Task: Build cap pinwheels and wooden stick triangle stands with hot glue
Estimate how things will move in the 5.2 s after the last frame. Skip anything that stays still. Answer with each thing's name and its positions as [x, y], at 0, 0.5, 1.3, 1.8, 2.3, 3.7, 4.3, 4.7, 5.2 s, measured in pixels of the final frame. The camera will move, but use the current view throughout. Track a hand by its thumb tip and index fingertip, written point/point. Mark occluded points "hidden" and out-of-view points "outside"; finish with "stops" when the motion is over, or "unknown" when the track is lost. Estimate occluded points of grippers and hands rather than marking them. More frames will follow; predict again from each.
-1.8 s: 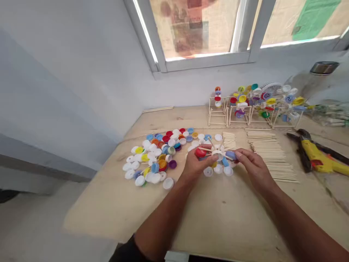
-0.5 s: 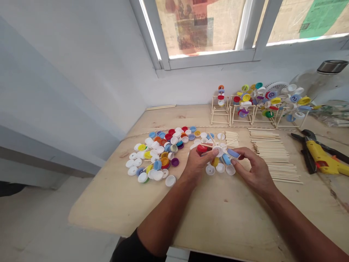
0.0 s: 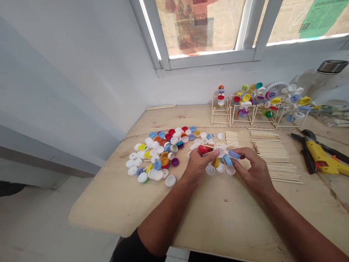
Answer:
bottle cap pinwheel with stick spokes: [218, 151] [219, 152] [219, 152] [219, 152] [218, 151] [211, 145] [210, 144] stops
left hand: [221, 152]/[218, 151] [221, 152]/[219, 151] [221, 152]/[220, 151] [221, 152]/[220, 151] [220, 153]/[214, 148] [210, 145]/[204, 143] [208, 144]/[202, 142] stops
right hand: [233, 159]/[232, 156] [234, 159]/[231, 156] [233, 160]/[230, 156] [233, 159]/[231, 156] [243, 157]/[239, 146] [234, 159]/[230, 156] [241, 163]/[233, 163] [236, 159]/[231, 157] [231, 160]/[227, 157]

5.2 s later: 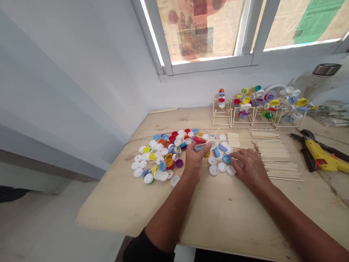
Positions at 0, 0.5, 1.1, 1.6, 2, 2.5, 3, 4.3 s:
bottle cap pinwheel with stick spokes: [212, 144] [212, 145] [212, 145] [212, 145] [213, 145] [214, 146] [213, 145] [228, 158]
light blue bottle cap: [227, 159] [228, 161] [229, 156] [231, 159] [231, 161] [232, 159] [228, 170] [224, 180]
left hand: [211, 144]/[205, 142] [211, 144]/[205, 143] [211, 144]/[206, 143] [212, 145]/[206, 143] [213, 145]/[207, 144] [214, 146]/[208, 144] [213, 145]/[207, 144] [232, 162]/[226, 156]
right hand: [233, 160]/[229, 157] [230, 163]/[230, 166] [232, 156]/[232, 159] [231, 161]/[231, 162] [230, 163]/[232, 158] [232, 161]/[231, 156] [231, 174]/[228, 170] [233, 164]/[232, 160]

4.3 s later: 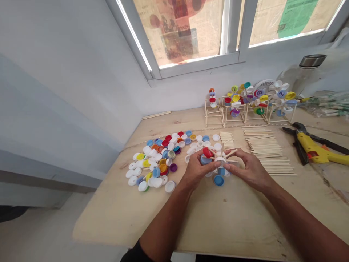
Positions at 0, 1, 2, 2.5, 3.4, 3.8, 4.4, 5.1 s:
bottle cap pinwheel with stick spokes: [219, 159] [216, 156] [208, 150] [207, 151] [156, 139] [157, 139] [162, 139] [167, 140]
pale green bottle cap: [171, 154] [171, 154] [171, 154] [171, 154] hidden hidden hidden [186, 160]
left hand: [222, 163]/[217, 157] [216, 158]/[212, 153] [210, 153]/[205, 149] [208, 152]/[203, 151] [150, 141]/[154, 140] [153, 141]/[156, 139] [158, 141]/[161, 139] [165, 142]/[164, 140]
right hand: [224, 164]/[224, 161] [225, 160]/[223, 156] outside [275, 156]/[269, 150] [175, 156]/[170, 147] [171, 159]/[167, 145] [191, 159]/[188, 154] [191, 162]/[187, 158]

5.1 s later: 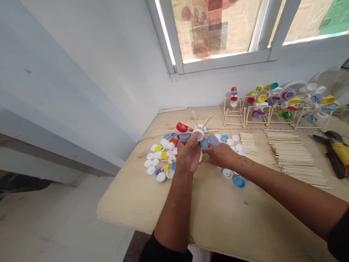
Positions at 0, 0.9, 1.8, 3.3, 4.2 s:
bottle cap pinwheel with stick spokes: [198, 134] [197, 133] [205, 136] [228, 146] [233, 149]
pale green bottle cap: [205, 156] [203, 160] [249, 185] [239, 179] [239, 179]
bright blue bottle cap: hidden hidden [260, 185] [249, 179] [257, 174]
left hand: [197, 136]/[194, 134] [196, 135]/[195, 133] [205, 138]/[203, 135] [230, 148]/[225, 145] [235, 151]/[229, 147]
right hand: [210, 159]/[205, 155] [208, 162]/[201, 158] [256, 187]/[246, 184] [252, 182]/[243, 175] [268, 175]/[260, 167]

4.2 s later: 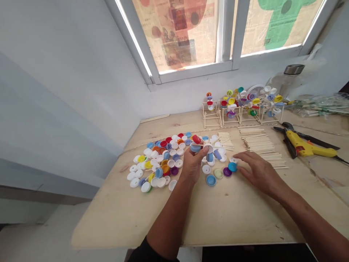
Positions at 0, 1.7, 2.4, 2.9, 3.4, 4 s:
yellow hot glue gun: [303, 146] hidden [242, 141] [240, 147] [239, 152] [238, 153]

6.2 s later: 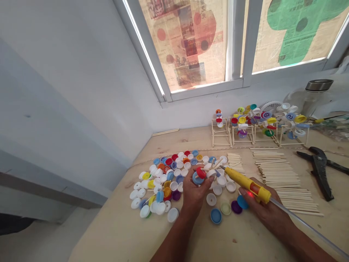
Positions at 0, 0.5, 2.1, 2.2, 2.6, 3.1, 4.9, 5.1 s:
yellow hot glue gun: [250, 186] [249, 186] [249, 185] [249, 185] [250, 185] [249, 185] [251, 183] [257, 173]

